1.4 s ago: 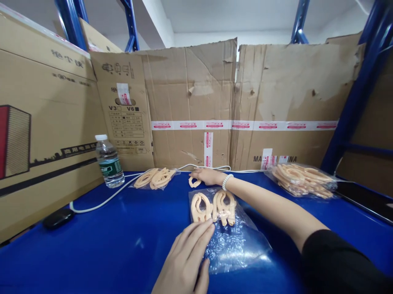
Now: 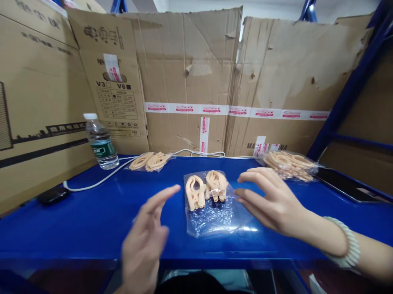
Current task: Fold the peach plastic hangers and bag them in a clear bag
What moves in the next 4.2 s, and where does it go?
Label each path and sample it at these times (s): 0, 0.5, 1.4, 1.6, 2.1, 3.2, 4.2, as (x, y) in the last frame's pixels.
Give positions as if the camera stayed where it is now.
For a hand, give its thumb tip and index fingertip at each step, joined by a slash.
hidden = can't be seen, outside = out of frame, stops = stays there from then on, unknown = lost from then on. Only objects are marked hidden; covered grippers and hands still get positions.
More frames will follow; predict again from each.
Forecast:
clear bag of folded peach hangers: (212, 203) (212, 203) (211, 205) (210, 203) (209, 204) (248, 185) (283, 152)
left hand: (163, 212)/(173, 188) (210, 266)/(205, 289) (187, 210)/(187, 213) (186, 210)/(190, 212) (185, 227)/(192, 227) (220, 175)/(218, 187) (269, 142)/(265, 143)
right hand: (242, 197)/(239, 195) (254, 191)/(244, 184) (242, 204)/(246, 205) (239, 205)/(236, 196) (241, 213)/(233, 215) (284, 176)/(279, 182) (287, 139)/(290, 138)

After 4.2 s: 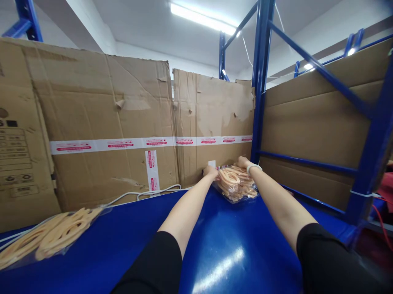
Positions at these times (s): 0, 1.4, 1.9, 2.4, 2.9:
clear bag of peach hangers: (49, 235) (57, 236) (88, 242) (144, 276) (145, 268)
left hand: (219, 168)/(217, 169) (78, 226)/(72, 212) (104, 245)/(106, 218) outside/(153, 240) outside/(156, 251)
right hand: (233, 162)/(235, 160) (95, 245)/(86, 230) (142, 216)/(134, 206) (176, 274)/(171, 237) (171, 247)/(177, 244)

